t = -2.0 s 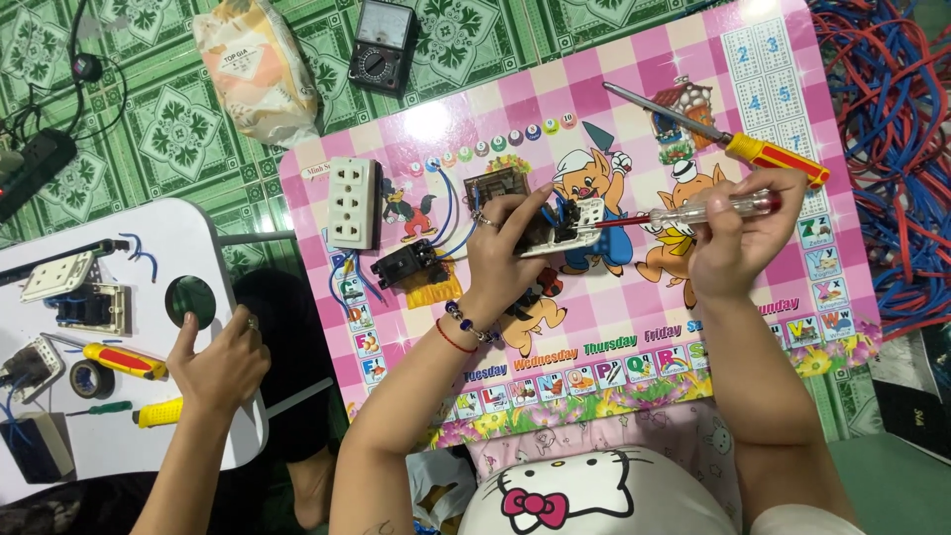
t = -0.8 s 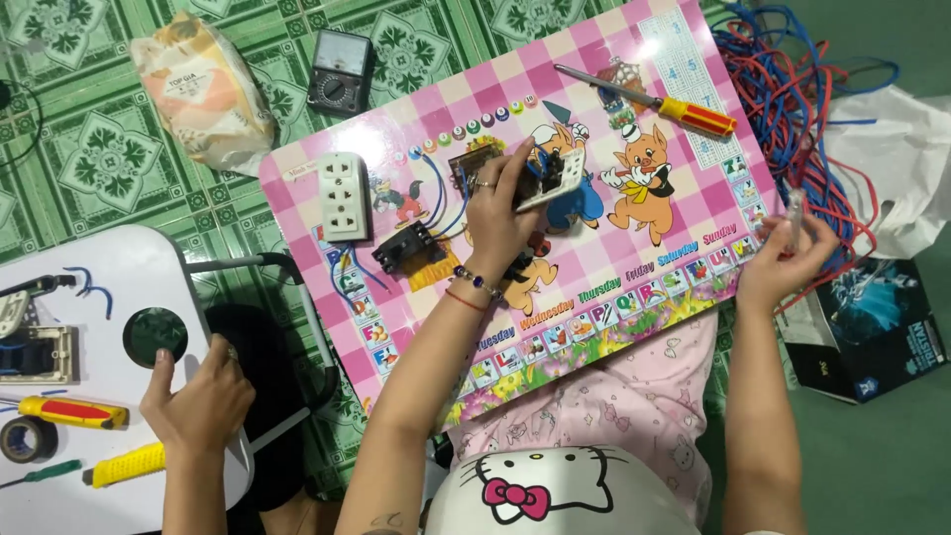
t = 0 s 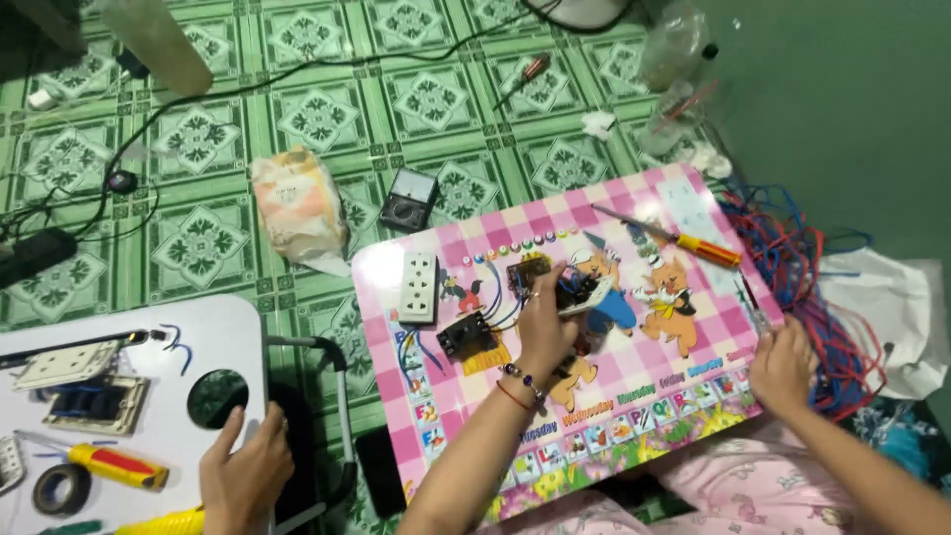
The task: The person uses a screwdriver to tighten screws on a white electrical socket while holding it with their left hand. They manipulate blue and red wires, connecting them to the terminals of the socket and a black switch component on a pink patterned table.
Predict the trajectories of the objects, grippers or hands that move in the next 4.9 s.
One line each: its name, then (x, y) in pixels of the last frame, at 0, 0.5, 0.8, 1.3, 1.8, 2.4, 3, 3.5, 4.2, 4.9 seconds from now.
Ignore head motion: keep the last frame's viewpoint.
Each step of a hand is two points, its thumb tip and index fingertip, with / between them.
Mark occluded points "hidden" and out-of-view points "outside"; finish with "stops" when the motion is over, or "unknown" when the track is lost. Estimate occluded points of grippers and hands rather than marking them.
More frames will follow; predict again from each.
pink cartoon-patterned table: (572, 334) (553, 336) (544, 351) (538, 347) (559, 330) stops
left hand: (567, 315)/(561, 263) (569, 324)/(565, 274) (577, 329)/(564, 280) (598, 323)/(584, 279) (618, 314)/(603, 269) (629, 316)/(618, 276) (634, 327)/(611, 277) (634, 326)/(613, 278) (631, 326)/(607, 275) (633, 327)/(605, 278)
right hand: (766, 338)/(772, 332) (763, 321)/(770, 321) (765, 328)/(767, 328) (783, 305)/(781, 299) (714, 242)/(707, 238) (702, 281)/(703, 262) (714, 294)/(719, 272) (699, 296)/(705, 284) (705, 315)/(706, 294) (685, 308)/(702, 306)

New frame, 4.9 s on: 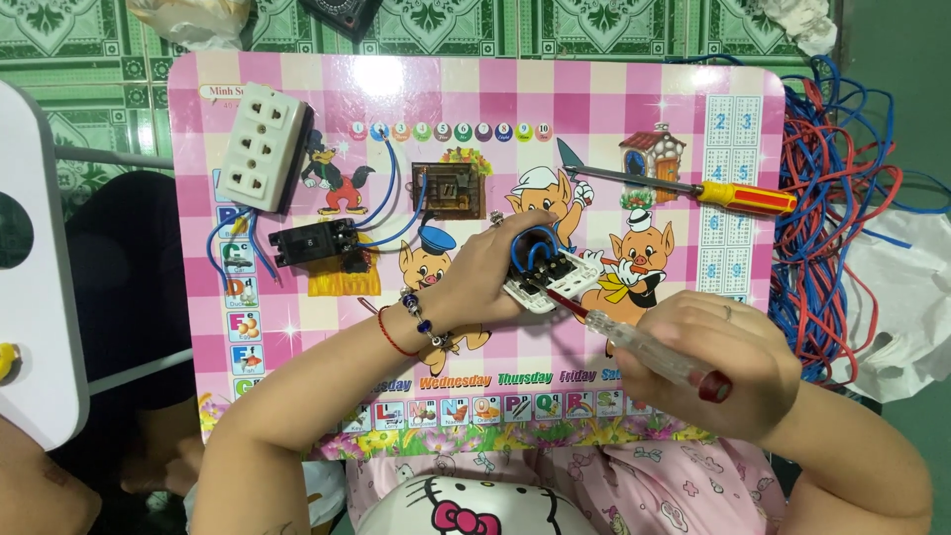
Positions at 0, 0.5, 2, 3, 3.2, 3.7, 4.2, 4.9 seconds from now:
right hand: (615, 351)/(646, 355) (583, 366)/(613, 365) (621, 335)/(673, 356) (590, 345)/(665, 368) (598, 346)/(663, 371) (601, 350)/(644, 332) (606, 354)/(654, 365) (655, 326)/(672, 346)

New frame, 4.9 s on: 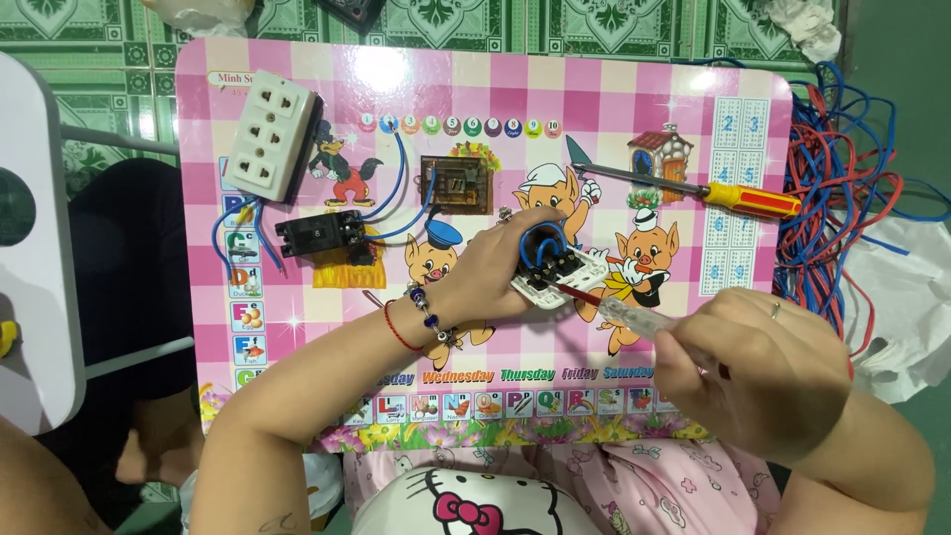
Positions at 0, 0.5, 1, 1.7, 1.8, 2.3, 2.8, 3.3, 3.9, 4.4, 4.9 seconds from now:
right hand: (665, 324)/(681, 344) (660, 323)/(681, 353) (612, 352)/(675, 363) (603, 348)/(677, 368) (616, 340)/(648, 357) (615, 340)/(660, 362) (622, 324)/(674, 347) (626, 352)/(679, 372) (618, 352)/(673, 374) (619, 325)/(639, 326) (592, 345)/(670, 365)

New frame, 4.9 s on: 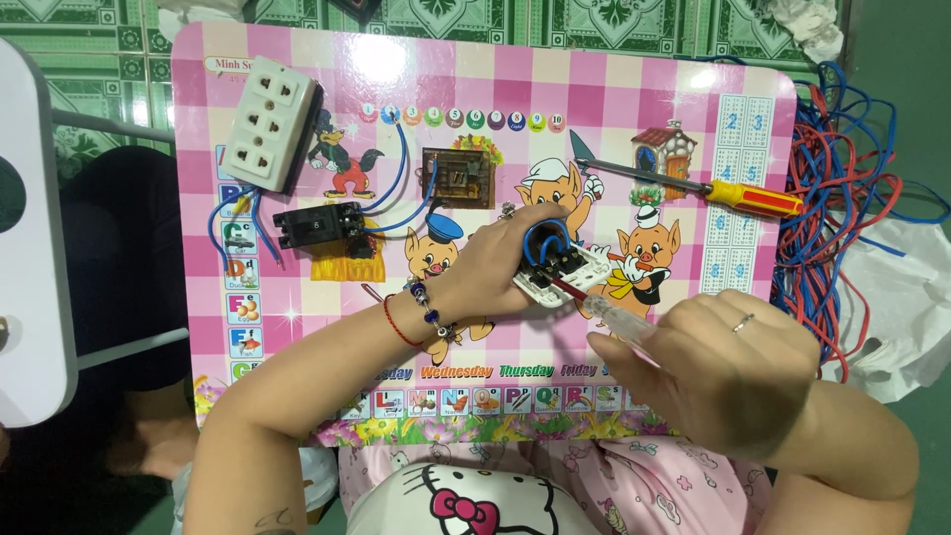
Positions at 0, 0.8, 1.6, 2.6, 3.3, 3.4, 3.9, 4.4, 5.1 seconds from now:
right hand: (596, 344)/(673, 365) (632, 342)/(664, 347) (600, 345)/(668, 367) (603, 344)/(651, 350) (608, 335)/(680, 365) (609, 340)/(663, 366) (593, 353)/(626, 344) (611, 359)/(641, 363) (608, 354)/(645, 341)

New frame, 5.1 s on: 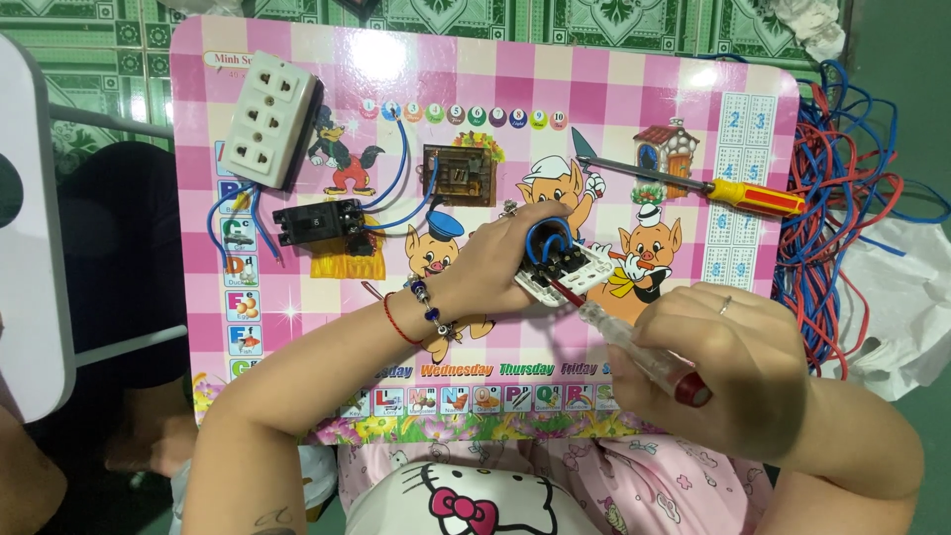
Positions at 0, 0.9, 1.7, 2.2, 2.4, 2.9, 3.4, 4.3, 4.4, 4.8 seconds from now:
right hand: (609, 353)/(647, 340) (614, 349)/(653, 350) (615, 338)/(644, 347) (605, 344)/(663, 358) (615, 352)/(620, 340) (606, 364)/(677, 379) (615, 342)/(655, 351) (617, 351)/(656, 335) (630, 343)/(655, 343) (645, 341)/(650, 337)

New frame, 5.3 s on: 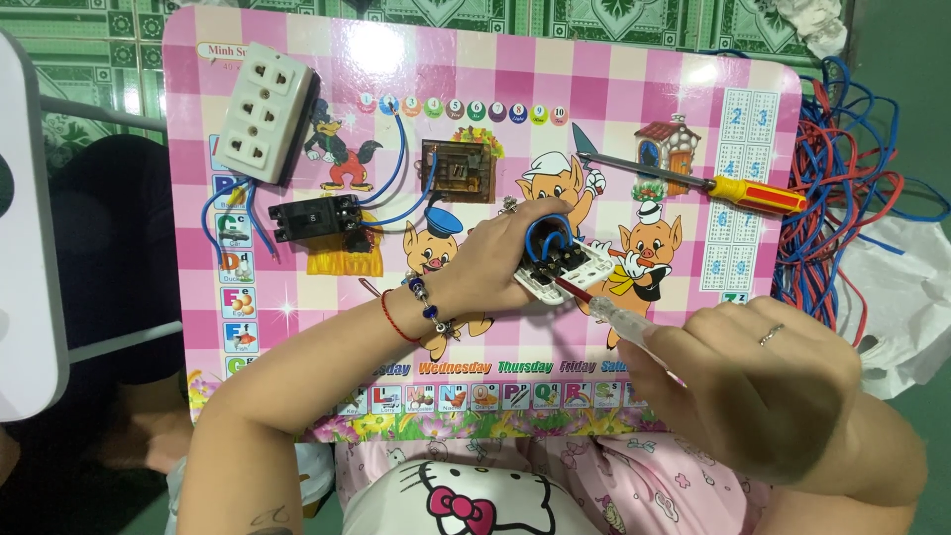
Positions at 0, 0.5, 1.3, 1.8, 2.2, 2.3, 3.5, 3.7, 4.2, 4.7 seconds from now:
right hand: (628, 341)/(658, 336) (640, 339)/(644, 337) (654, 335)/(670, 358) (607, 362)/(646, 341) (612, 356)/(616, 324) (632, 376)/(622, 325) (640, 379)/(634, 358) (608, 394)/(647, 355) (646, 372)/(672, 351) (658, 344)/(659, 341)

